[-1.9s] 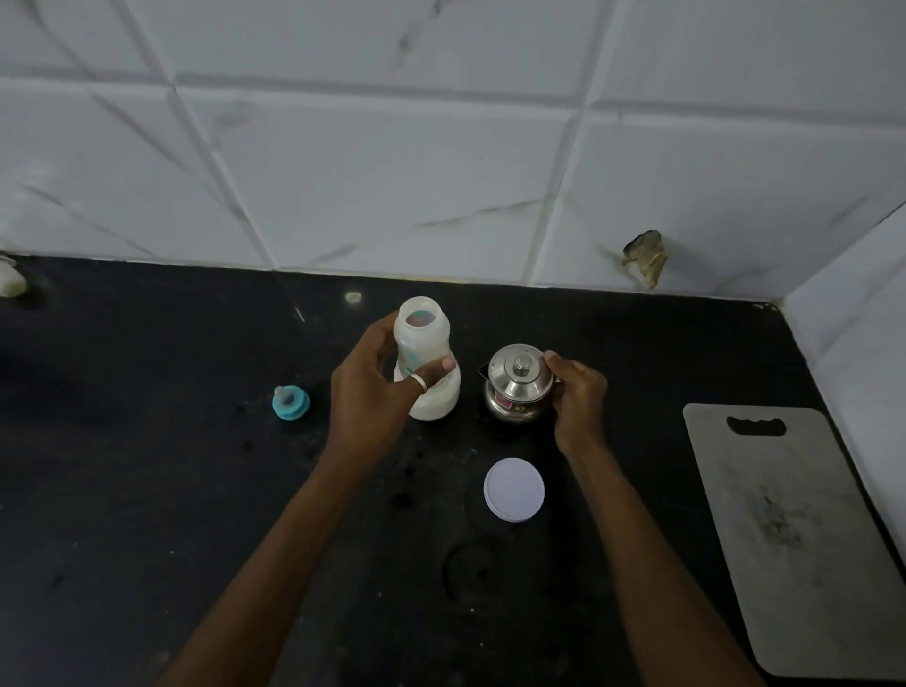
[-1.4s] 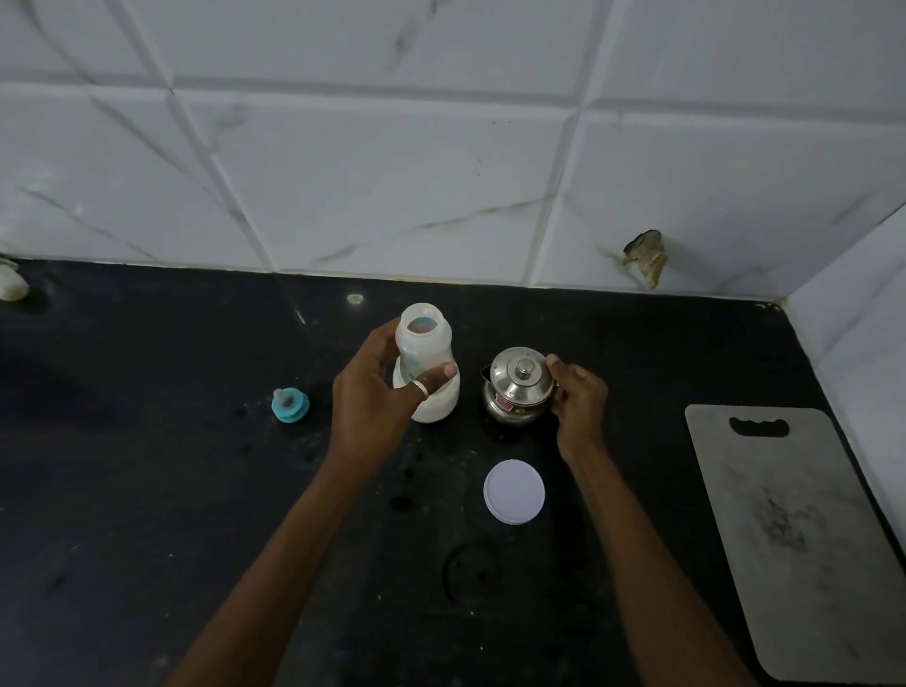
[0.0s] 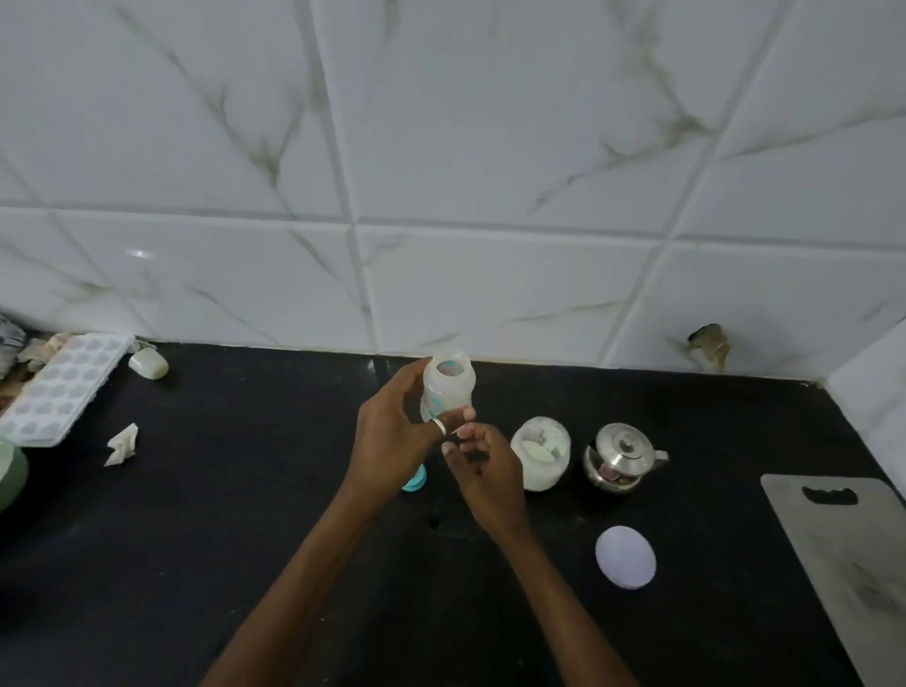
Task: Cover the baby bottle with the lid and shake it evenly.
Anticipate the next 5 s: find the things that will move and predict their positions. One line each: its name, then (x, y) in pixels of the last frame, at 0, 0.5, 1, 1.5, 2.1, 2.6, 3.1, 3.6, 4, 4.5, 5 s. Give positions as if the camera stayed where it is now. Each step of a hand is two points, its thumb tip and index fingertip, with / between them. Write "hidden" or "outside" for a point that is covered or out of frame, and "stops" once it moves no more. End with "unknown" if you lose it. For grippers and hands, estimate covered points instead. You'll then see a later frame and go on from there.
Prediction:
clear patterned baby bottle: (447, 390) (377, 403) (378, 404) (437, 396) (533, 332) (507, 330) (505, 328) (511, 328) (518, 333) (523, 338) (518, 302)
blue bottle lid with nipple: (415, 479) (415, 479) (422, 462) (513, 393) (607, 246) (535, 259) (525, 264) (535, 273) (538, 286) (537, 272) (549, 225)
left hand: (471, 414)/(444, 363) (394, 425)/(371, 380) (396, 425)/(372, 381) (463, 416)/(429, 365) (567, 355)/(514, 284) (544, 340)/(490, 271) (540, 336)/(486, 273) (544, 337)/(496, 276) (551, 343)/(500, 278) (551, 353)/(521, 293) (555, 312)/(502, 252)
right hand: (447, 446)/(459, 432) (387, 486)/(412, 445) (409, 472)/(426, 441) (493, 409)/(511, 377) (613, 284)/(570, 221) (547, 288)/(499, 236) (519, 285)/(497, 240) (553, 292)/(503, 255) (488, 258)/(555, 256) (550, 279)/(509, 218) (501, 236)/(524, 202)

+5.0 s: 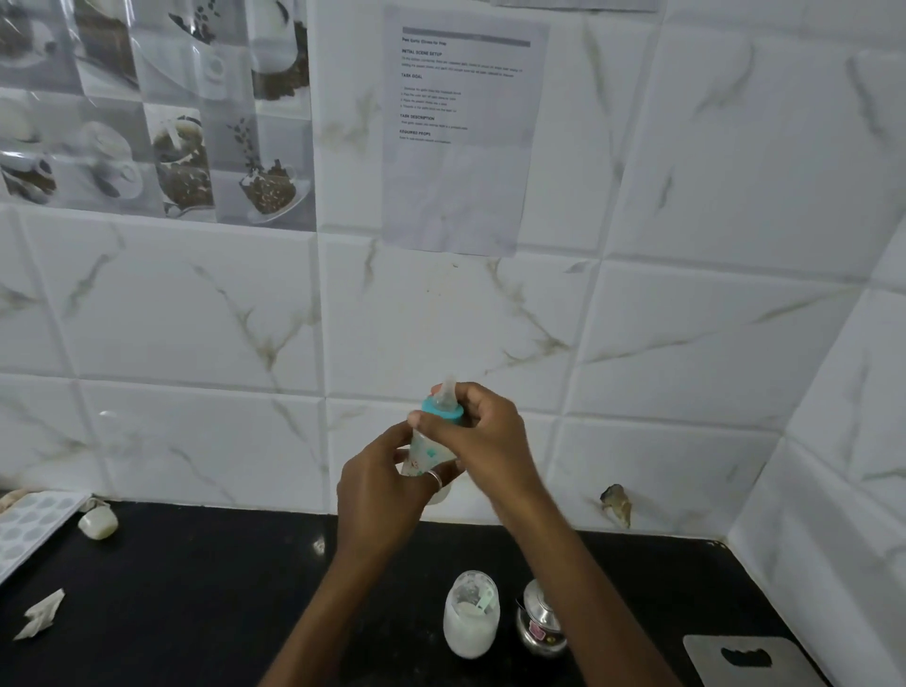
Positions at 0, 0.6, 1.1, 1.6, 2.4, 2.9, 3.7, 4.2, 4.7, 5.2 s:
clear patterned baby bottle: (432, 453) (439, 441) (437, 424) (448, 420) (435, 406) (436, 406) (438, 415) (456, 420) (433, 397) (461, 345)
blue bottle lid with nipple: (443, 407) (445, 389) (449, 382) (453, 366) (449, 368) (450, 365) (448, 378) (471, 376) (455, 342) (499, 304)
left hand: (454, 460)/(423, 421) (454, 441)/(448, 412) (455, 433)/(428, 391) (457, 417)/(461, 390) (447, 419)/(429, 382) (451, 412)/(427, 378) (448, 422)/(431, 387) (376, 412)/(362, 382) (335, 386)/(333, 373) (338, 379)/(336, 369)
right hand: (416, 412)/(433, 393) (444, 398)/(435, 366) (431, 388)/(450, 361) (450, 370)/(438, 339) (429, 361)/(444, 345) (430, 358)/(445, 341) (414, 403)/(434, 381) (436, 411)/(453, 387) (431, 374)/(427, 364) (472, 317)/(458, 313)

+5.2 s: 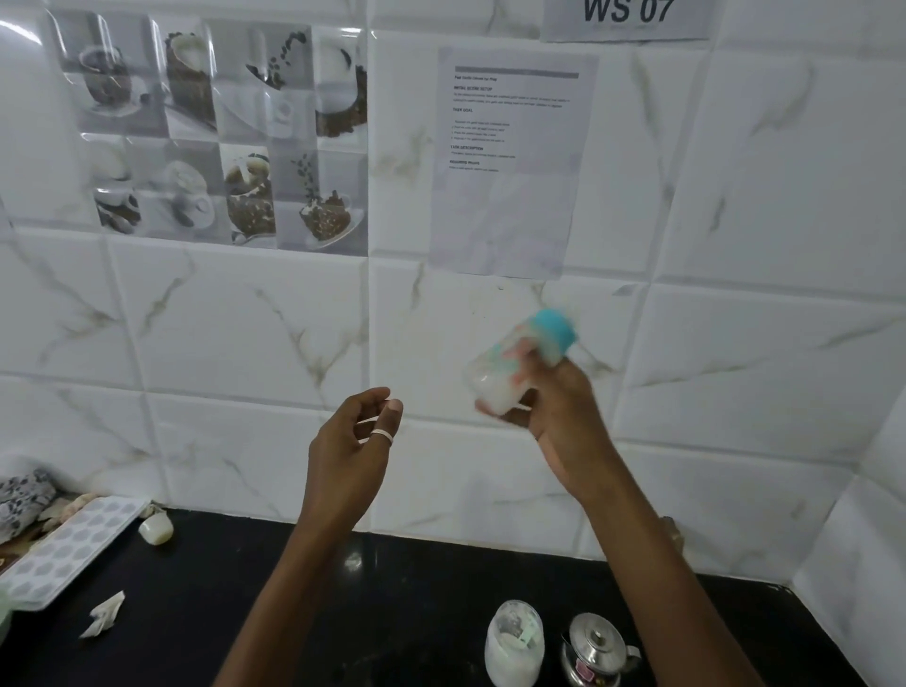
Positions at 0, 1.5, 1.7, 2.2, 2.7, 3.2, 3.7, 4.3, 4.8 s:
clear patterned baby bottle: (515, 368) (530, 374) (486, 394) (518, 369) (507, 380) (493, 390) (553, 349) (527, 372) (533, 365)
blue bottle lid with nipple: (553, 329) (572, 339) (519, 345) (559, 334) (546, 339) (522, 345) (602, 323) (559, 326) (577, 326)
left hand: (392, 400)/(389, 390) (376, 358)/(389, 357) (373, 352)/(390, 351) (368, 353)/(385, 354) (369, 349)/(386, 349) (369, 351)/(388, 351) stops
right hand: (527, 341)/(511, 336) (550, 341)/(525, 346) (498, 364)/(484, 362) (537, 342)/(512, 344) (517, 355)/(503, 349) (495, 362)/(486, 360) (558, 331)/(543, 323) (535, 352)/(519, 341) (537, 338)/(527, 338)

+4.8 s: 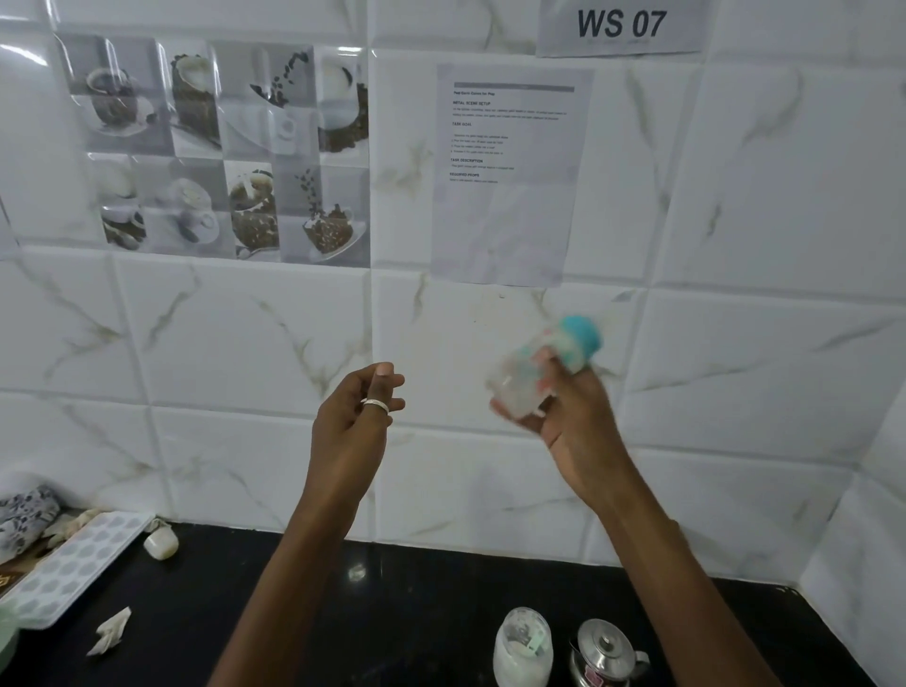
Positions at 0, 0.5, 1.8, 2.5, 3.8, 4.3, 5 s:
clear patterned baby bottle: (538, 373) (514, 399) (514, 383) (537, 372) (560, 378) (547, 378) (550, 376)
blue bottle lid with nipple: (580, 334) (538, 348) (546, 333) (571, 326) (600, 337) stops
left hand: (380, 364)/(399, 366) (383, 365)/(401, 365) (375, 367)/(394, 366) (374, 351)/(390, 351) (374, 349)/(390, 350) (370, 348)/(387, 350) (378, 349)/(394, 348)
right hand: (542, 346)/(531, 346) (513, 373)/(505, 362) (509, 361)/(509, 351) (537, 352)/(530, 345) (570, 348)/(553, 345) (545, 355)/(537, 350) (551, 358)/(542, 349)

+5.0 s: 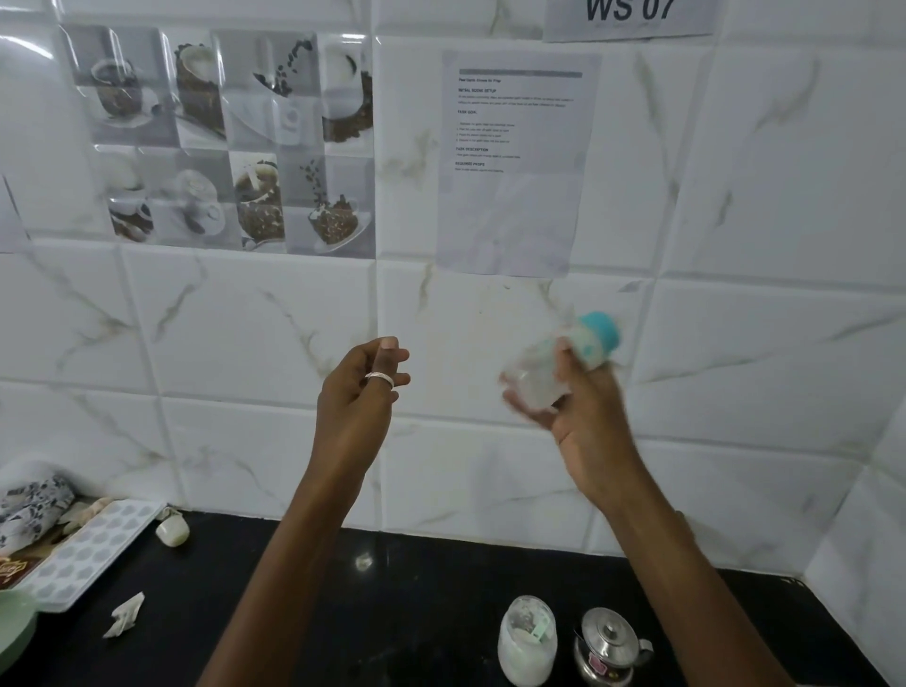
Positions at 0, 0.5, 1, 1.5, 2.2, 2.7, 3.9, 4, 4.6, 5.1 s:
clear patterned baby bottle: (555, 367) (511, 402) (546, 372) (497, 408) (512, 411) (552, 382) (532, 383) (569, 354) (535, 388) (576, 358)
blue bottle lid with nipple: (600, 331) (536, 350) (589, 338) (520, 356) (536, 360) (594, 354) (557, 333) (611, 320) (560, 339) (624, 329)
right hand: (556, 348)/(547, 340) (512, 370)/(505, 367) (554, 348)/(536, 346) (493, 387)/(491, 374) (514, 384)/(504, 377) (557, 364)/(545, 359) (529, 363)/(522, 345) (582, 330)/(562, 325) (533, 362)/(528, 349) (581, 341)/(570, 333)

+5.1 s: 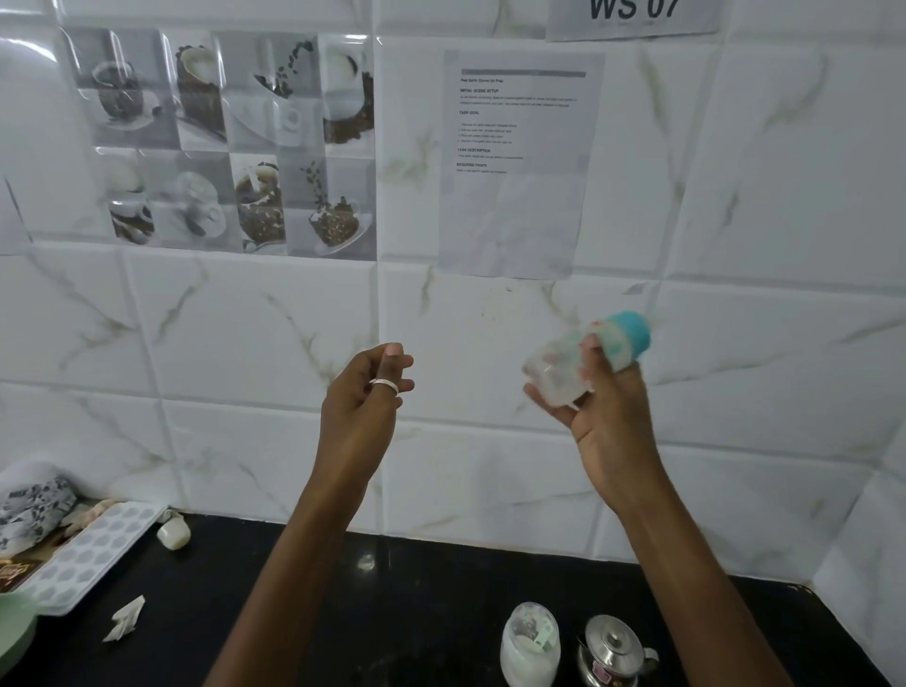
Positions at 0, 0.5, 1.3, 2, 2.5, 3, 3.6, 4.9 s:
clear patterned baby bottle: (580, 363) (538, 401) (566, 372) (569, 361) (561, 362) (540, 378) (539, 384) (578, 360)
blue bottle lid with nipple: (630, 333) (562, 350) (603, 328) (611, 322) (602, 321) (568, 330) (563, 331) (625, 328)
right hand: (585, 345)/(574, 336) (528, 383)/(531, 363) (577, 341)/(560, 338) (583, 338)/(567, 332) (567, 343)/(555, 336) (539, 348)/(536, 344) (540, 362)/(534, 348) (584, 338)/(569, 334)

